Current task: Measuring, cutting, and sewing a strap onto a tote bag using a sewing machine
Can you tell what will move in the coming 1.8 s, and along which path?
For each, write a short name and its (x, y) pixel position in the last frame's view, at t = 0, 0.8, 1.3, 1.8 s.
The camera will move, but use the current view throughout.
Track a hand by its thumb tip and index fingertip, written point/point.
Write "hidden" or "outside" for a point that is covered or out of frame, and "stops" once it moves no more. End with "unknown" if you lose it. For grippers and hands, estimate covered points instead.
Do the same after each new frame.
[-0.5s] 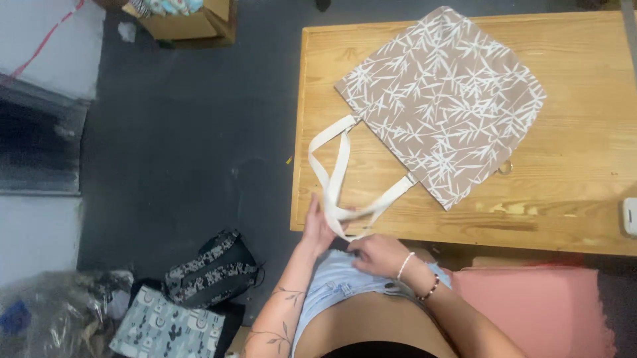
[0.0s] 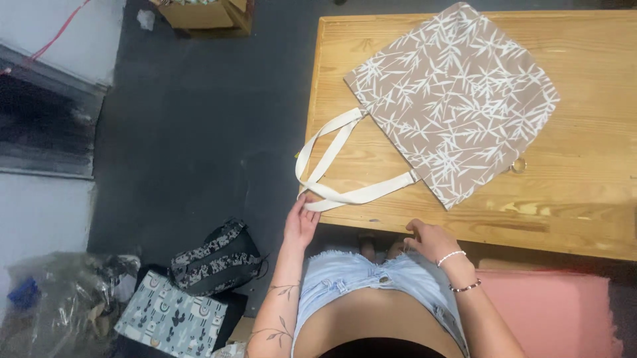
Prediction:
beige tote bag with white bamboo print and cream straps: (453, 105) (452, 99) (491, 104) (496, 113)
left hand: (304, 195)/(304, 196) (302, 148)/(306, 150) (430, 170)/(432, 164) (434, 117)/(427, 87)
right hand: (407, 241)/(409, 230) (437, 182)/(436, 179) (417, 149)/(412, 149) (600, 153)/(579, 166)

